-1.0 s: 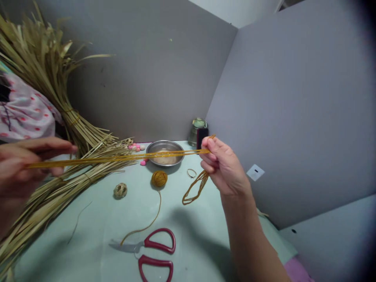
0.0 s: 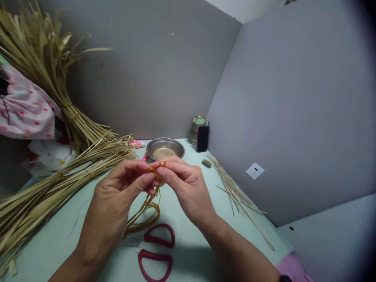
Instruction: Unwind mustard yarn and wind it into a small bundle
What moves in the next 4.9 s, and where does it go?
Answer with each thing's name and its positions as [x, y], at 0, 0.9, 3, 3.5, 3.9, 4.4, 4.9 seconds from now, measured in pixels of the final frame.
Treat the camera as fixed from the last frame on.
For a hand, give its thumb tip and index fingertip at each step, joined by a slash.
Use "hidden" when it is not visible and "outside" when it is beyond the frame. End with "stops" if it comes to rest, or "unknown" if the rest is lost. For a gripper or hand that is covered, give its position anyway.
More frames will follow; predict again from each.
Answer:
mustard yarn length folded into a bundle: [150, 196] [155, 192] [149, 149] [153, 188] [153, 188] [156, 195] [181, 173]
left hand: [154, 173]/[148, 170] [165, 181]/[154, 177] unknown
right hand: [157, 168]/[147, 170] [170, 158]/[164, 167] [215, 130]/[216, 133] [164, 158]/[158, 162] [156, 166]/[151, 172] [156, 164]/[147, 167] [192, 140]/[189, 148]

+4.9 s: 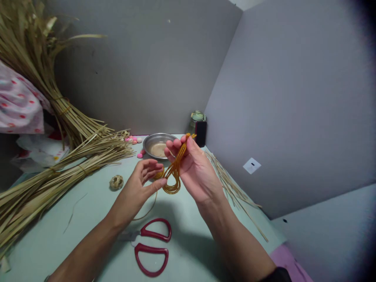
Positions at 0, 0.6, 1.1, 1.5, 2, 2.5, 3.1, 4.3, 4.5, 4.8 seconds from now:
mustard yarn length folded into a bundle: [175, 168] [181, 164] [168, 158] [137, 170] [151, 167] [143, 170] [146, 166] [144, 168] stops
left hand: [168, 176]/[160, 164] [162, 171]/[162, 174] [137, 159]/[142, 159] [138, 156]/[136, 163] [148, 166]/[152, 173] [139, 162]/[141, 165] [142, 160]/[145, 160] [145, 169]/[151, 156] [141, 168]/[149, 160] [139, 169]/[142, 163]
right hand: [187, 134]/[184, 141] [208, 127]/[211, 131] [196, 129]/[194, 137] [141, 183]/[130, 195] [157, 158]/[155, 162] [151, 164]/[147, 163] [150, 167]/[151, 161] [145, 169]/[151, 162] [142, 171]/[150, 163] [141, 170]/[150, 164]

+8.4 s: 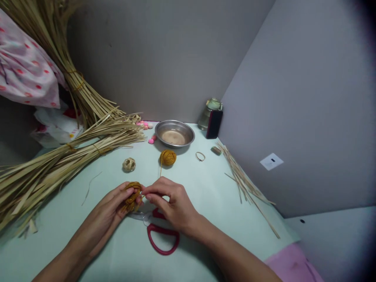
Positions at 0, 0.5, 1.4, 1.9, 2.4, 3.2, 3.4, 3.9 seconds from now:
mustard yarn length folded into a bundle: [133, 196] [138, 201] [144, 202] [145, 215] [134, 221] [140, 195] [134, 192] [133, 193]
left hand: [136, 187]/[139, 184] [144, 195]/[147, 198] [150, 203]/[153, 199] [137, 197]/[147, 198] [132, 191]/[133, 202] [139, 189]/[137, 191] [135, 187]/[132, 191] [134, 187]/[127, 188]
right hand: [146, 196]/[139, 198] [144, 199]/[142, 189] [154, 195]/[148, 195] [155, 205]/[145, 201] [140, 209]/[133, 208] [148, 197]/[141, 186] [145, 195]/[145, 188] [149, 191]/[149, 195]

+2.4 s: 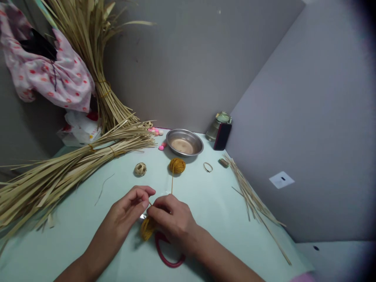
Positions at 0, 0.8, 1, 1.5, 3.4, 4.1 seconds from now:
mustard yarn length folded into a bundle: [148, 227] [153, 201] [148, 198] [147, 198] [118, 191] [119, 194]
red-handled scissors: [164, 241] [164, 241] [164, 241] [164, 241] [163, 228] [178, 197]
left hand: [148, 196]/[147, 207] [153, 195]/[150, 197] [150, 192]/[145, 196] [149, 192]/[141, 193] [123, 181]/[126, 181] [126, 186]/[129, 189]
right hand: [153, 215]/[146, 213] [160, 204]/[155, 192] [158, 202]/[158, 194] [161, 198]/[161, 202] [170, 248]/[159, 215] [186, 177]/[161, 196]

